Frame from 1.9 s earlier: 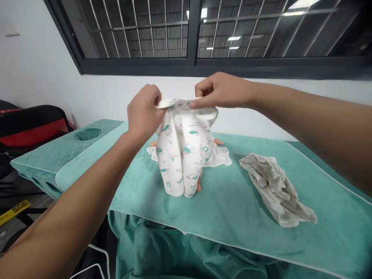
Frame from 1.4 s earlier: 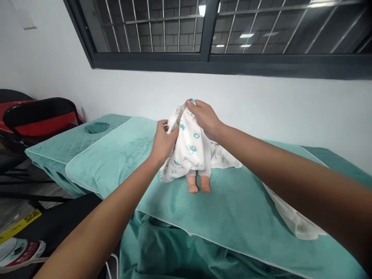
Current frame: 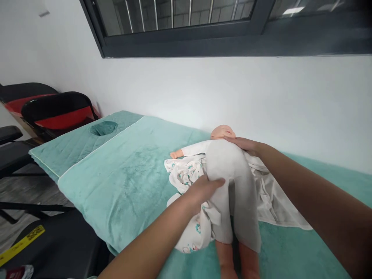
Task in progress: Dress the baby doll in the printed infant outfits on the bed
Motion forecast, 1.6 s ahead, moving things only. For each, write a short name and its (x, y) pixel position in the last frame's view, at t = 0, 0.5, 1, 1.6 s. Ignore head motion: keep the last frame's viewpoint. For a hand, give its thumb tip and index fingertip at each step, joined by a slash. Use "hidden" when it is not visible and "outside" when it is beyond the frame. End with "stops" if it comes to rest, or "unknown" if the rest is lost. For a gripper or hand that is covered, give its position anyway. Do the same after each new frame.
baby doll: (228, 174) (176, 157) (144, 142) (148, 150)
white baby pants with teal print: (195, 229) (195, 229) (195, 229) (165, 209)
white printed baby shirt: (269, 198) (269, 198) (269, 198) (224, 184)
left hand: (226, 178)/(223, 179) (184, 150)/(191, 157) (140, 142)/(142, 150) (178, 190)/(169, 191)

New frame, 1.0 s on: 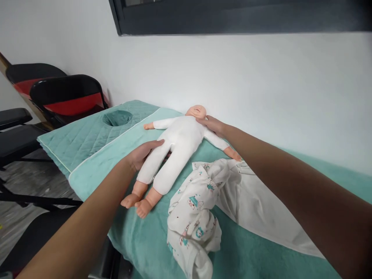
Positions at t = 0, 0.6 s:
baby doll: (179, 143) (189, 156)
white baby pants with teal print: (195, 217) (203, 242)
white printed baby shirt: (253, 198) (299, 233)
left hand: (169, 141)/(170, 150) (229, 214)/(217, 215)
right hand: (195, 119)/(195, 119) (280, 197)/(297, 201)

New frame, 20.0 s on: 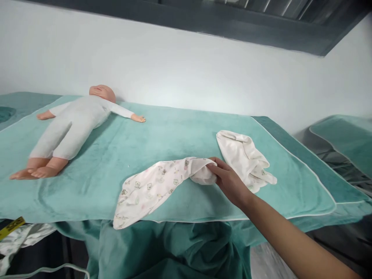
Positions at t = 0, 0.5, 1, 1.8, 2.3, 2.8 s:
cream floral-print baby garment: (160, 184) (164, 182) (164, 182) (157, 181) (203, 171) (294, 186)
crumpled cream baby garment: (244, 157) (244, 157) (244, 157) (243, 161) (254, 143) (295, 78)
right hand: (208, 163)/(204, 166) (218, 167)/(214, 160) (219, 161)/(217, 154) (251, 150)/(252, 151) unknown

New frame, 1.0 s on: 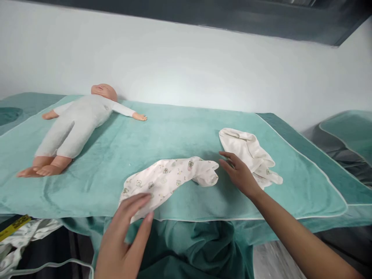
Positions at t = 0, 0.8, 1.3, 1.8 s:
cream floral-print baby garment: (166, 180) (157, 181) (203, 171) (303, 189)
crumpled cream baby garment: (250, 155) (247, 159) (258, 141) (305, 69)
left hand: (153, 211)/(150, 193) (139, 173)/(146, 167) (184, 149)/(198, 146) (232, 157)/(214, 143)
right hand: (222, 160)/(220, 153) (255, 149)/(257, 150) unknown

